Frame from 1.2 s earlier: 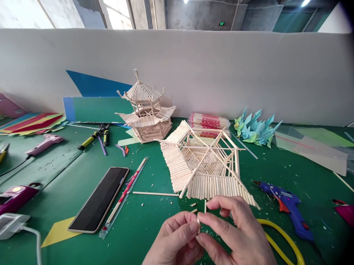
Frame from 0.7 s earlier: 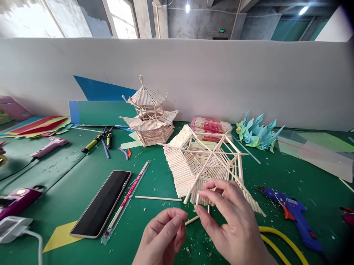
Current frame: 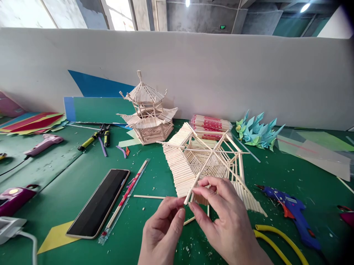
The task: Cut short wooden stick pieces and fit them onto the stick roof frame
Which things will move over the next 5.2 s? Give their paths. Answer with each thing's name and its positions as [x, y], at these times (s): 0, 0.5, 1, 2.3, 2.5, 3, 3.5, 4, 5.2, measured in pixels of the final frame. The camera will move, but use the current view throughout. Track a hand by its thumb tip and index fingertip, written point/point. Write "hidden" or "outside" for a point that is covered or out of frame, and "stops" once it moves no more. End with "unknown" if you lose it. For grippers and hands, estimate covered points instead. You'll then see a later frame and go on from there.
left hand: [188, 211]/[187, 200] [190, 210]/[190, 197] [191, 211]/[192, 200] [196, 201]/[194, 209] [196, 200]/[194, 207] [195, 201]/[195, 201] [192, 203]/[195, 204] [193, 202]/[196, 205] [181, 226]/[183, 223]
right hand: [197, 201]/[194, 191] [196, 199]/[195, 189] [198, 198]/[194, 196] [220, 207]/[213, 195] [220, 208]/[213, 195] [220, 208]/[212, 196] [206, 205]/[194, 192] [209, 203]/[196, 193] [275, 240]/[283, 246]

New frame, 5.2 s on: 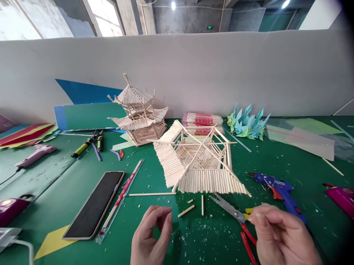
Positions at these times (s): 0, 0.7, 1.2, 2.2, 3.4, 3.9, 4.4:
long wooden stick: [153, 194] [153, 194] [153, 194] [153, 194] [149, 205] [179, 224] [172, 212]
left hand: [172, 215]/[174, 212] [185, 209]/[185, 216] [184, 208]/[186, 215] [191, 210]/[188, 216] [161, 202]/[165, 206] unknown
right hand: [255, 215]/[261, 218] [237, 226]/[237, 231] [227, 222]/[230, 231] [222, 220]/[227, 228] unknown

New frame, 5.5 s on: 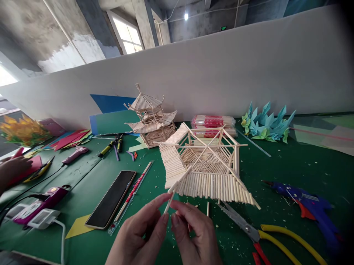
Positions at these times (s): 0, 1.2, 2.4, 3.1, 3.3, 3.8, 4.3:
long wooden stick: [165, 212] [158, 226] [161, 223] stops
left hand: [168, 215]/[172, 197] [177, 198]/[174, 199] [177, 200]/[175, 202] [178, 199]/[176, 201] [178, 199]/[176, 201] [177, 201]/[175, 202] [172, 217]/[172, 232]
right hand: [174, 220]/[167, 204] [175, 208]/[168, 200] [177, 195]/[174, 203] [179, 194]/[173, 199] [178, 194]/[174, 197] [178, 195]/[173, 198] [172, 217]/[166, 215]

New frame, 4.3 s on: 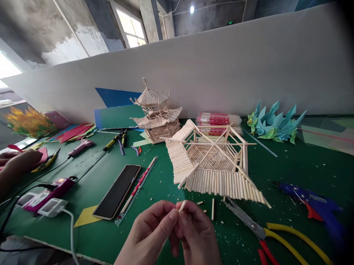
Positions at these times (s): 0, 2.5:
long wooden stick: [178, 216] [188, 211]
left hand: [183, 211]/[182, 225] [192, 208]/[188, 220]

